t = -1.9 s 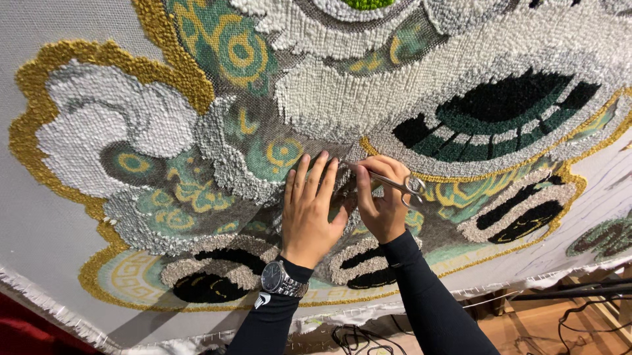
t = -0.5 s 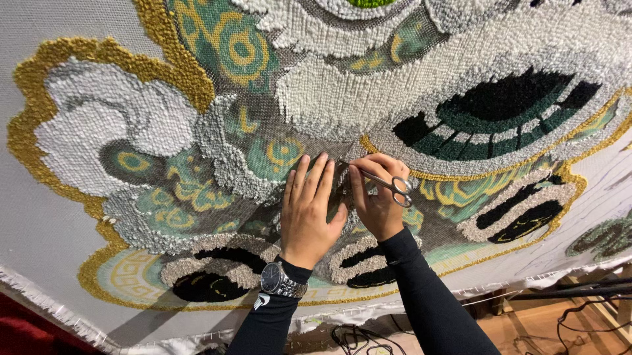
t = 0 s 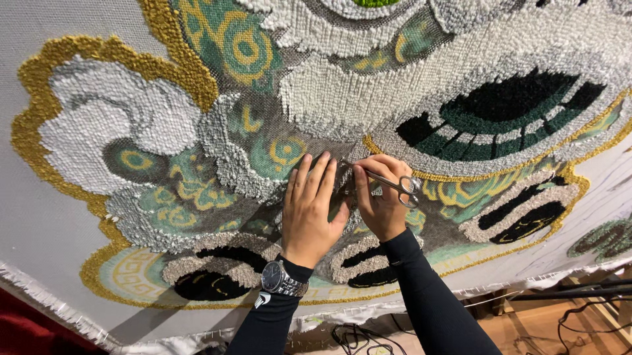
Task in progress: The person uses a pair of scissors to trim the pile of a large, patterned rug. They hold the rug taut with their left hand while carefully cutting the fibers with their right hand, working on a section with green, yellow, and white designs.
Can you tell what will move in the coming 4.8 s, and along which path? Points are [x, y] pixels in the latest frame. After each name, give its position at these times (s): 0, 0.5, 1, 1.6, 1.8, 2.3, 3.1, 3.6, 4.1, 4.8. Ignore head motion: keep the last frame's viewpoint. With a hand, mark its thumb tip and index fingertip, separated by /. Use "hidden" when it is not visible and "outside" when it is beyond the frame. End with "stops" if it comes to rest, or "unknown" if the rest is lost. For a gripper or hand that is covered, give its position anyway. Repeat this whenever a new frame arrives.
small metal scissors: [385, 181] [389, 184] [390, 184] [393, 185] [393, 183] [392, 180] [388, 179] [398, 187] [386, 193] [384, 188]

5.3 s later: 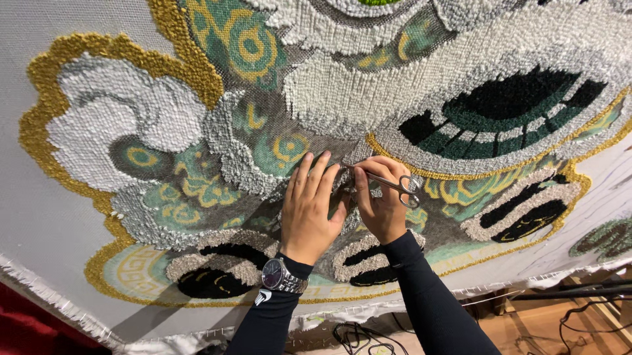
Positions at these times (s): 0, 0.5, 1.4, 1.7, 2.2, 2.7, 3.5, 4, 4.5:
left hand: [342, 201]/[336, 165] [343, 200]/[338, 165] [342, 175]/[332, 159] [341, 173]/[332, 152] [341, 174]/[331, 153] [338, 174]/[330, 151] stops

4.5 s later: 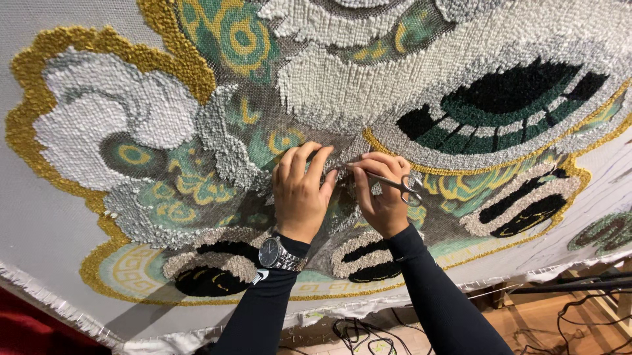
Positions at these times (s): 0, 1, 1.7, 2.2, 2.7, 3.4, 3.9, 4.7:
small metal scissors: [387, 180] [389, 178] [380, 179] [381, 177] [375, 177] [375, 176] [378, 177] [386, 180]
left hand: [335, 173]/[328, 148] [336, 172]/[329, 148] [336, 175]/[330, 147] [337, 173]/[331, 147] [337, 184]/[330, 150] [339, 185]/[330, 149] [342, 186]/[331, 151] [341, 190]/[331, 150]

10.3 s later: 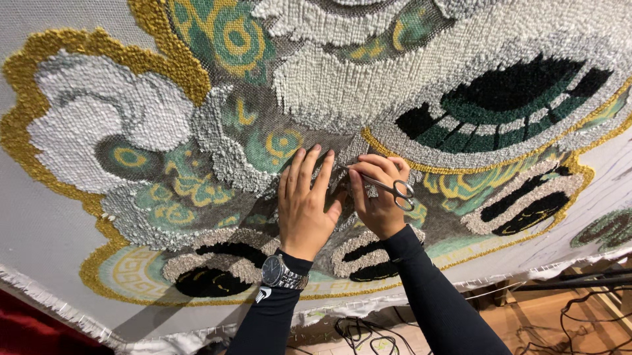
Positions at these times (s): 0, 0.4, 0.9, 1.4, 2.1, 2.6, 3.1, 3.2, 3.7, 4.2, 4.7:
small metal scissors: [381, 184] [378, 186] [380, 185] [376, 185] [375, 189] [377, 188] [378, 188] [372, 189] [390, 198] [380, 194] [382, 192]
right hand: [352, 171]/[353, 168] [351, 170]/[352, 168] [352, 170]/[353, 167] [350, 169]/[351, 167] [349, 173]/[349, 169] [351, 171]/[350, 169] [351, 173]/[350, 169] [347, 171]/[347, 168] [362, 181]/[360, 178] [354, 177]/[354, 172] [356, 178]/[355, 175]

